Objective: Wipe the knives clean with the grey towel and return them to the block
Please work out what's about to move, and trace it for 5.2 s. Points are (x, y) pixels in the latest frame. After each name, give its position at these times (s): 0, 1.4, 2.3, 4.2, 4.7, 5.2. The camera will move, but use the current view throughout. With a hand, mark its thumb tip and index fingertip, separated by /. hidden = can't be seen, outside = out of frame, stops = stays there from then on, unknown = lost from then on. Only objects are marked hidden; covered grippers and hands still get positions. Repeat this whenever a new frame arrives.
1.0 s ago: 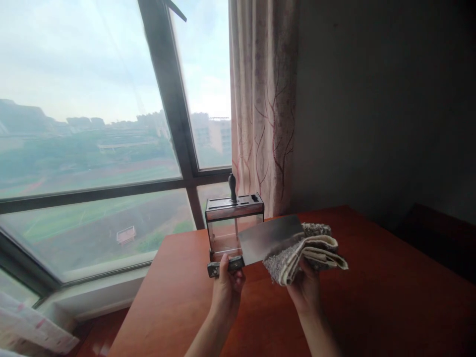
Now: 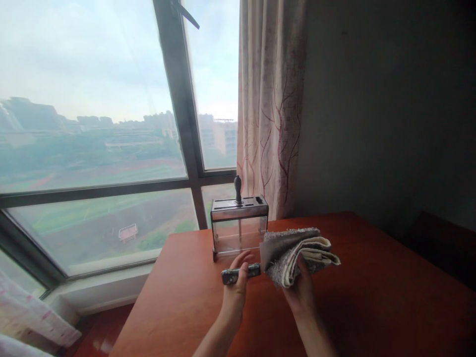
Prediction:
steel cleaver with black handle: (270, 253) (236, 250) (236, 272) (261, 249) (259, 247) (255, 242)
grey towel: (298, 255) (292, 256) (271, 283) (272, 272) (296, 257) (286, 251)
left hand: (248, 263)/(250, 256) (207, 244)/(216, 250) (209, 245)/(218, 259) (234, 258)/(239, 250) (233, 253)/(235, 252) (223, 249)/(227, 252)
right hand: (298, 254)/(291, 249) (284, 257)/(291, 243) (275, 297)/(263, 278) (273, 266)/(264, 256) (298, 254)/(287, 246) (284, 269)/(290, 242)

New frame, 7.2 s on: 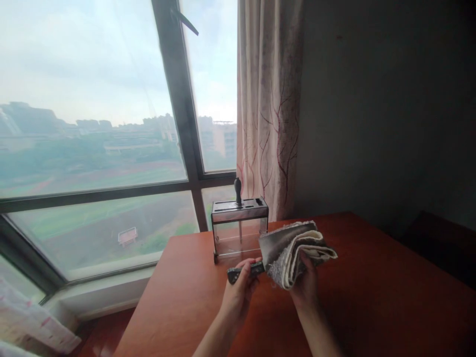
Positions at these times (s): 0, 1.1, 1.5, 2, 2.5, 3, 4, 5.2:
steel cleaver with black handle: (272, 248) (253, 246) (228, 238) (220, 239) (220, 236) (221, 236) (242, 252) (237, 281)
grey towel: (299, 254) (263, 262) (237, 258) (220, 260) (219, 258) (217, 256) (232, 273) (203, 259)
left hand: (248, 264)/(250, 261) (265, 279)/(261, 267) (230, 258)/(230, 247) (212, 253)/(214, 245) (212, 251)/(213, 243) (211, 252)/(214, 242) (224, 259)/(231, 256) (203, 250)/(207, 247)
right hand: (300, 252)/(298, 246) (263, 258)/(258, 253) (253, 273)/(251, 256) (271, 267)/(261, 256) (256, 272)/(254, 279) (251, 279)/(248, 282) (257, 281)/(251, 285) (249, 304)/(248, 309)

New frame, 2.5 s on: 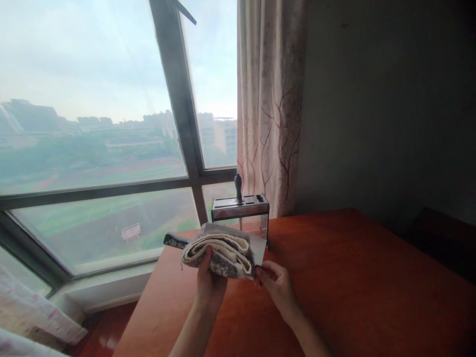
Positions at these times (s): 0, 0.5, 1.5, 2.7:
steel cleaver with black handle: (220, 233) (221, 233) (242, 248) (238, 277)
grey towel: (219, 254) (218, 253) (232, 269) (204, 255)
left hand: (212, 248)/(214, 239) (212, 248)/(214, 239) (225, 255)/(232, 252) (204, 246)/(207, 243)
right hand: (257, 268)/(255, 275) (252, 275)/(249, 278) (258, 277)/(252, 281) (249, 299)/(249, 305)

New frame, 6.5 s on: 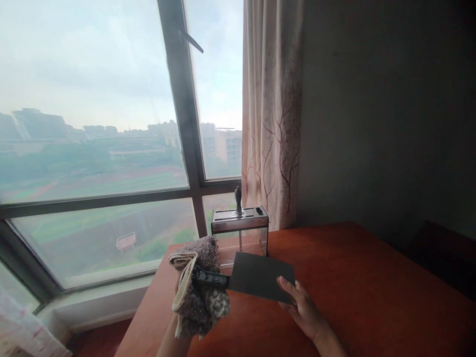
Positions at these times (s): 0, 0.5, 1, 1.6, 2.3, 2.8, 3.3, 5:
steel cleaver with black handle: (247, 275) (246, 272) (248, 265) (244, 276) (240, 276) (236, 297) (243, 282) (245, 282)
grey towel: hidden hidden (211, 279) (221, 276) (210, 272) (202, 269) (210, 273) hidden
right hand: (281, 297)/(275, 282) (280, 301)/(274, 281) (281, 283)/(272, 282) (262, 303)/(259, 309) (269, 286)/(262, 290) (254, 320)/(251, 323) (259, 307)/(258, 313) (284, 292)/(272, 294)

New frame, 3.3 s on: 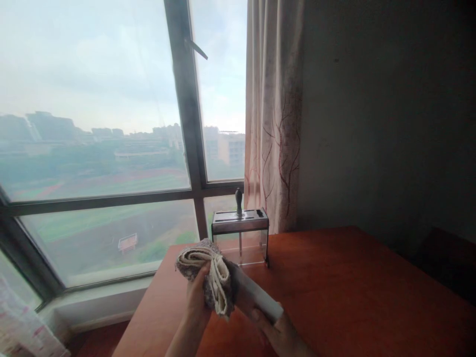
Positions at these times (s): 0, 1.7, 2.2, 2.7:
steel cleaver with black handle: (241, 285) (243, 284) (242, 276) (247, 297)
right hand: (256, 310)/(256, 316) (281, 295)/(270, 297) (277, 288)/(272, 297) (258, 315)/(259, 327)

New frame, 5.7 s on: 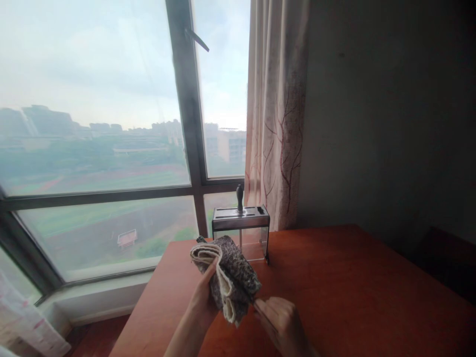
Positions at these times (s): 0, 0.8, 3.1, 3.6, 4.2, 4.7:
steel cleaver with black handle: (251, 298) (255, 302) (255, 264) (258, 259) (265, 293) (253, 299)
right hand: (259, 312)/(254, 312) (258, 313)/(255, 321) (293, 283)/(283, 289) (287, 282)/(285, 307) (264, 309)/(262, 317) (262, 317)/(256, 323)

